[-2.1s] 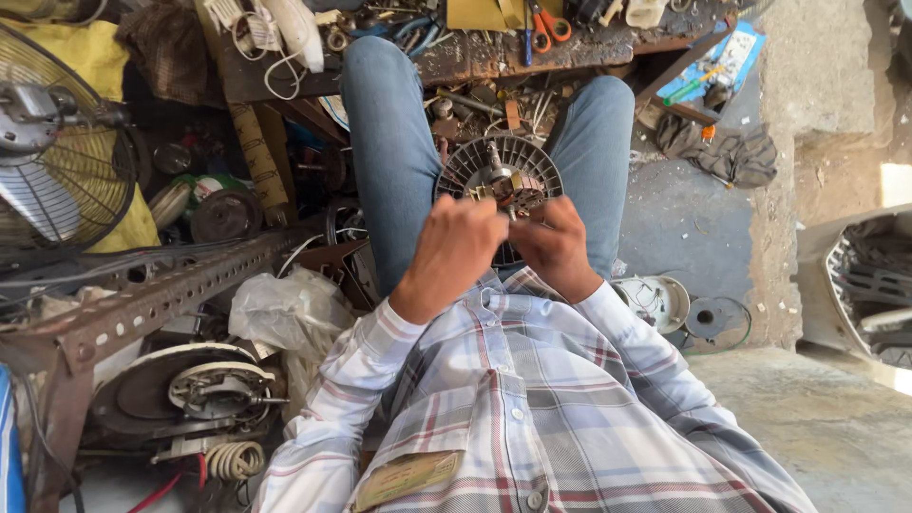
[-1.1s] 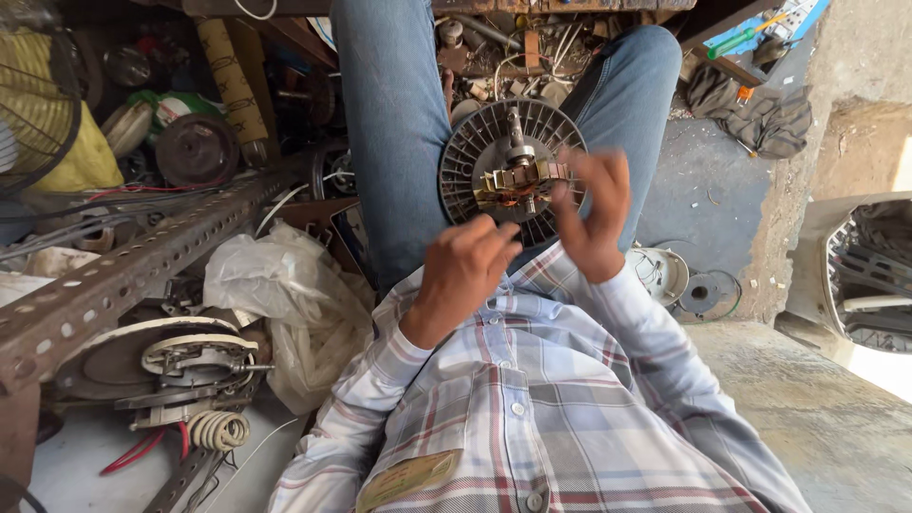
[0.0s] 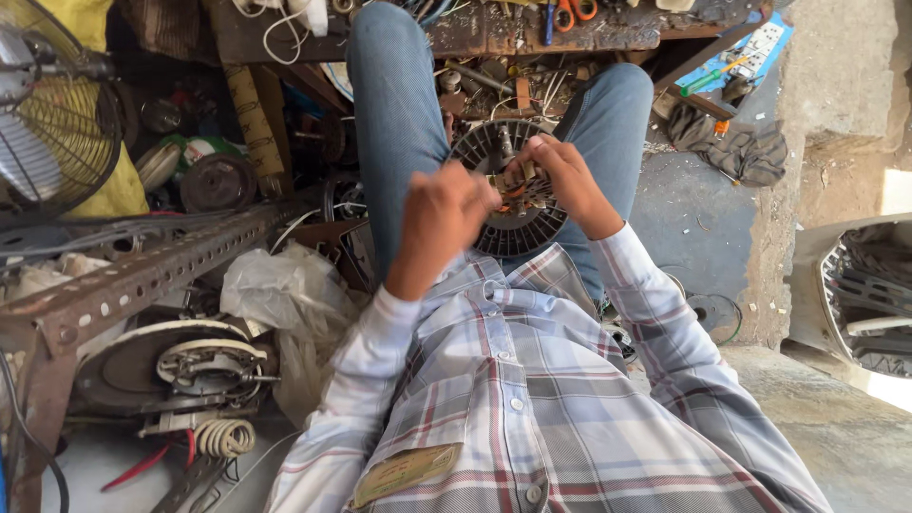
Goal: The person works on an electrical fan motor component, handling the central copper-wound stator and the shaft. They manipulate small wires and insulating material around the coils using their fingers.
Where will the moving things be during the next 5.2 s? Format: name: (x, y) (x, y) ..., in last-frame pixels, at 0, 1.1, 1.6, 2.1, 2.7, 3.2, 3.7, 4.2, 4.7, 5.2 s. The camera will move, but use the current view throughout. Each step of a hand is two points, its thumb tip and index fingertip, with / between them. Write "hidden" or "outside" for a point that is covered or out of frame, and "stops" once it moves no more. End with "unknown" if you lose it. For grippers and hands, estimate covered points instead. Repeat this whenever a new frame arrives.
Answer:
left hand: (497, 198)/(485, 199) (485, 173)/(473, 177) (513, 206)/(510, 209) (484, 137)/(474, 140) (503, 234)/(497, 235) (489, 145)/(474, 139) (504, 244)/(505, 243) (514, 124)/(496, 127) (488, 178)/(470, 193) (503, 228)/(493, 236)
right hand: (535, 141)/(515, 164) (532, 144)/(521, 160) (520, 220)/(525, 207) (534, 149)/(520, 162) (511, 232)/(510, 220) (535, 163)/(526, 164) (520, 200)/(515, 182) (520, 201)/(526, 195) (531, 136)/(514, 160) (518, 228)/(515, 211)

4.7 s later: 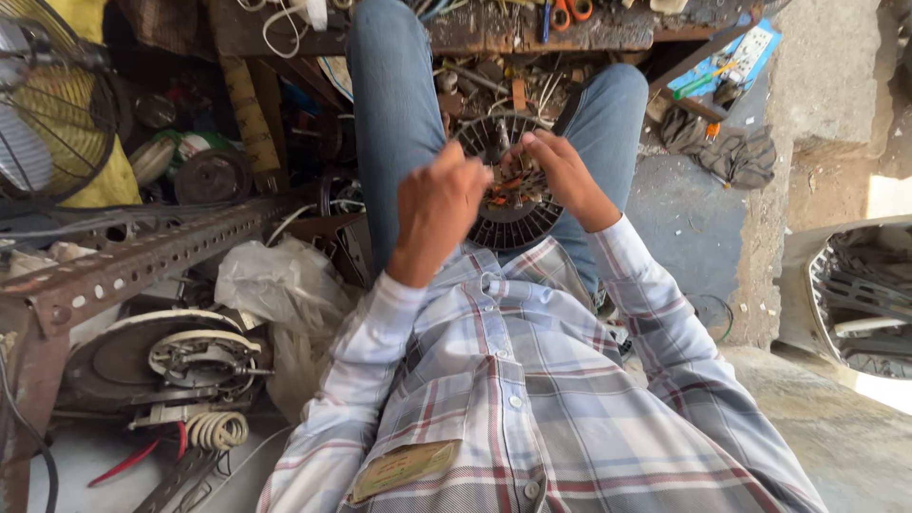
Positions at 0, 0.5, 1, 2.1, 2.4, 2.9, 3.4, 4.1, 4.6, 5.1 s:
left hand: (488, 172)/(470, 187) (502, 223)/(492, 231) (530, 132)/(516, 140) (514, 193)/(502, 200) (479, 128)/(476, 129) (495, 205)/(480, 213) (517, 190)/(506, 199) (499, 189)/(482, 192) (506, 243)/(495, 247) (512, 239)/(496, 237)
right hand: (532, 132)/(514, 156) (517, 224)/(515, 207) (526, 193)/(530, 185) (518, 214)/(524, 205) (537, 182)/(540, 177) (532, 144)/(514, 152) (512, 211)/(522, 200) (535, 137)/(518, 153) (510, 229)/(511, 208) (513, 223)/(510, 209)

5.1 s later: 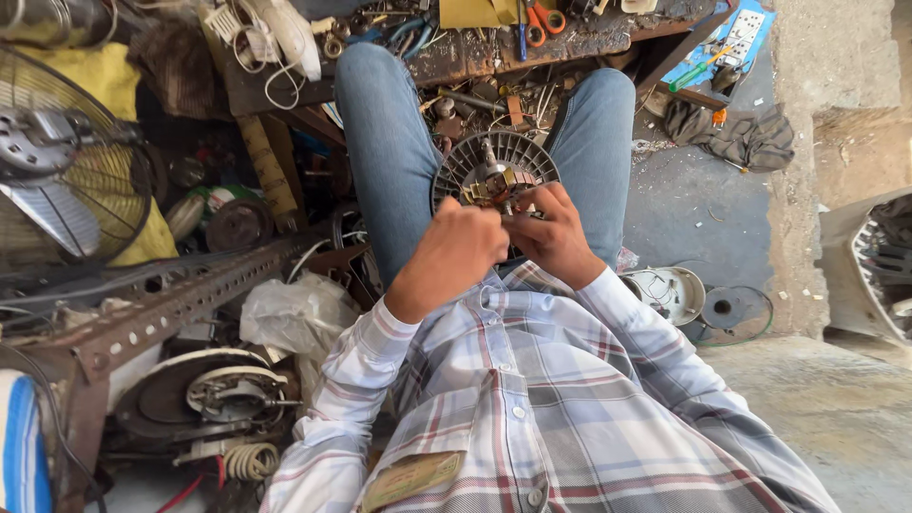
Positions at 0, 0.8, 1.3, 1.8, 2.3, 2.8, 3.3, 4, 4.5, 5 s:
left hand: (506, 247)/(491, 247) (467, 174)/(457, 177) (495, 225)/(488, 234) (477, 147)/(469, 147) (454, 156)/(443, 165) (501, 240)/(497, 231) (509, 160)/(502, 161) (488, 144)/(476, 148) (476, 138)/(465, 138) (469, 142)/(460, 148)
right hand: (509, 231)/(503, 218) (514, 147)/(500, 164) (506, 223)/(506, 208) (512, 194)/(520, 200) (520, 139)/(511, 165) (506, 220)/(490, 207) (513, 208)/(516, 204) (530, 178)/(520, 172) (497, 193)/(498, 181) (505, 204)/(497, 197)

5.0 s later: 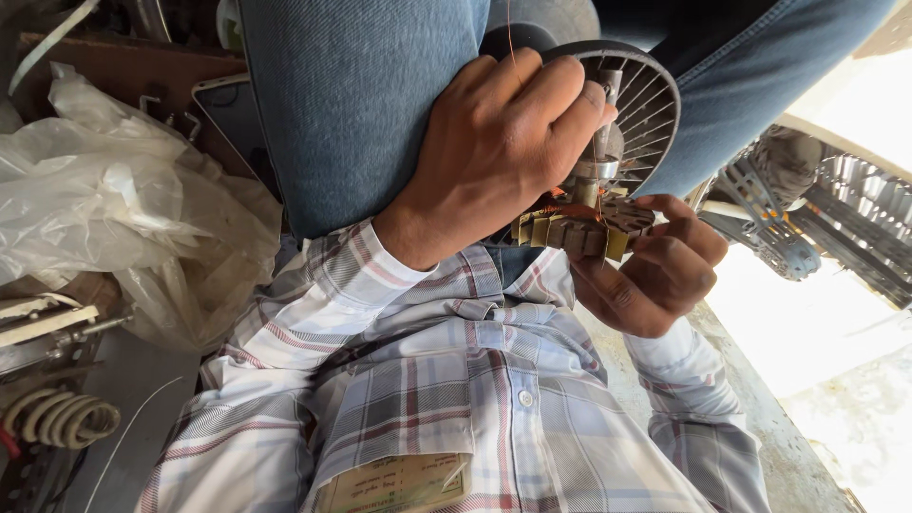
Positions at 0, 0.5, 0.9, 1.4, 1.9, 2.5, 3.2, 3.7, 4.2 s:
copper-wound fan stator with shaft: (584, 221) (580, 235) (605, 258) (588, 252) (584, 244) (572, 238) (576, 246) (587, 253) (573, 242)
thin copper wire strand: (597, 164) (587, 180) (539, 10) (509, 36) (597, 160) (615, 156) (596, 180) (594, 159) (582, 152)
left hand: (597, 107)/(575, 109) (588, 130)/(582, 109) (609, 123)/(579, 122) (610, 127)/(594, 110) (618, 132)/(600, 93) (640, 118)/(609, 84) (632, 84)/(595, 72) (619, 73)/(569, 63) (600, 49)/(572, 39)
right hand: (569, 228)/(587, 268) (625, 280)/(615, 240) (657, 273)/(634, 263) (629, 265)/(619, 253) (624, 269)/(617, 256) (633, 285)/(616, 256) (623, 287)/(609, 251) (635, 282)/(625, 245) (611, 277)/(642, 256)

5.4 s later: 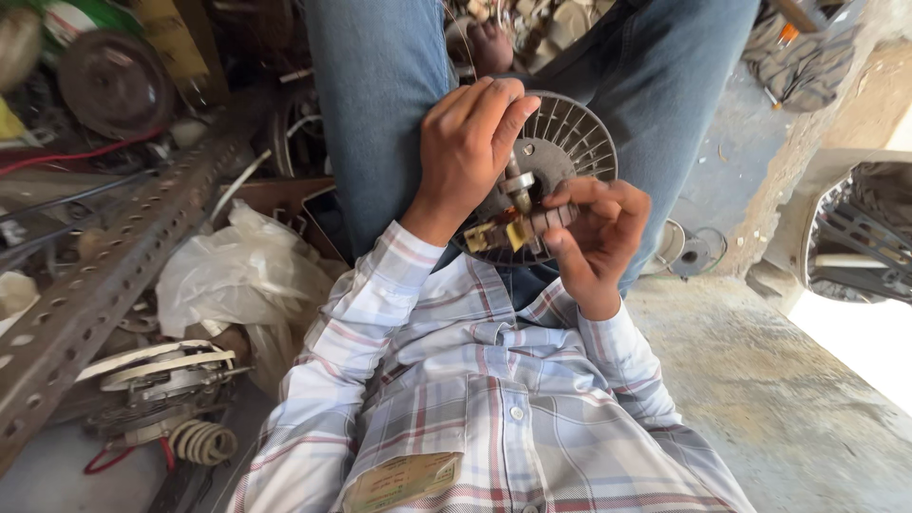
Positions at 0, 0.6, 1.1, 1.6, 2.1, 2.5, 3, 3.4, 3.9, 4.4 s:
copper-wound fan stator with shaft: (520, 221) (520, 213) (529, 213) (535, 213) (536, 213) (515, 187) (515, 183) (517, 184) (531, 214) (524, 226)
left hand: (536, 97)/(517, 102) (553, 99)/(529, 99) (546, 105)/(530, 77) (542, 108)/(521, 74) (534, 103)/(516, 69) (529, 100)/(513, 72) (526, 97)/(512, 71) (525, 94)/(515, 66) (531, 100)/(522, 84) (522, 110)/(514, 95)
right hand: (547, 233)/(595, 195) (533, 223)/(550, 218) (537, 230)/(564, 202) (586, 253)/(572, 216) (612, 255)/(588, 216) (612, 285)/(574, 257) (641, 213)/(607, 182) (639, 245)/(608, 197) (618, 254)/(593, 220) (559, 264)/(557, 220)

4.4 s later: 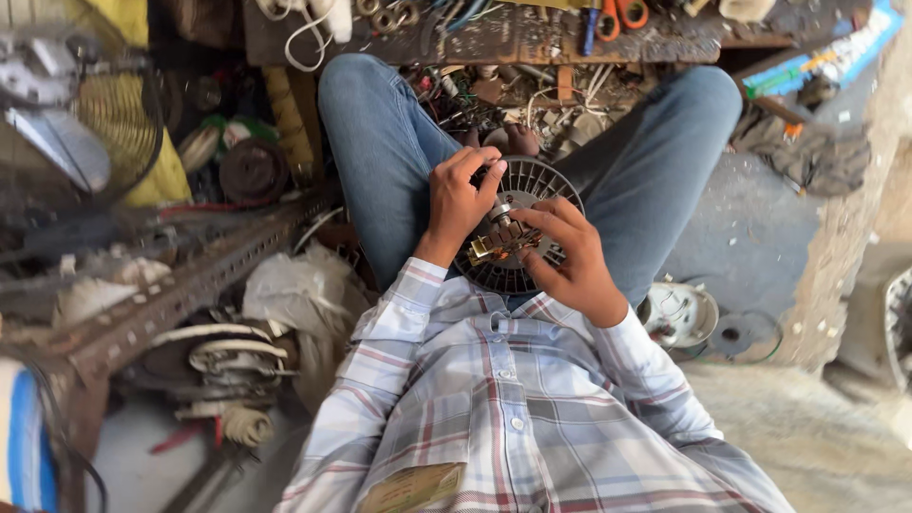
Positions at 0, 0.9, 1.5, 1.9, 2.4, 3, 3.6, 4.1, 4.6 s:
copper-wound fan stator with shaft: (504, 235) (503, 229) (513, 234) (506, 234) (509, 233) (508, 228) (512, 226) (511, 220) (522, 229)
left hand: (501, 159)/(496, 152) (493, 154)/(494, 141) (506, 160)/(506, 145) (501, 161)/(501, 155) (501, 156)/(496, 152) (497, 155)/(496, 154) (514, 171)/(506, 181) (504, 169)/(509, 174) (523, 175)/(514, 177)
right hand: (528, 255)/(515, 213) (534, 277)/(510, 239) (548, 270)/(527, 232) (541, 272)/(518, 232) (551, 268)/(533, 233) (539, 266)/(532, 214) (536, 272)/(523, 220) (546, 260)/(542, 219) (539, 271)/(522, 233)

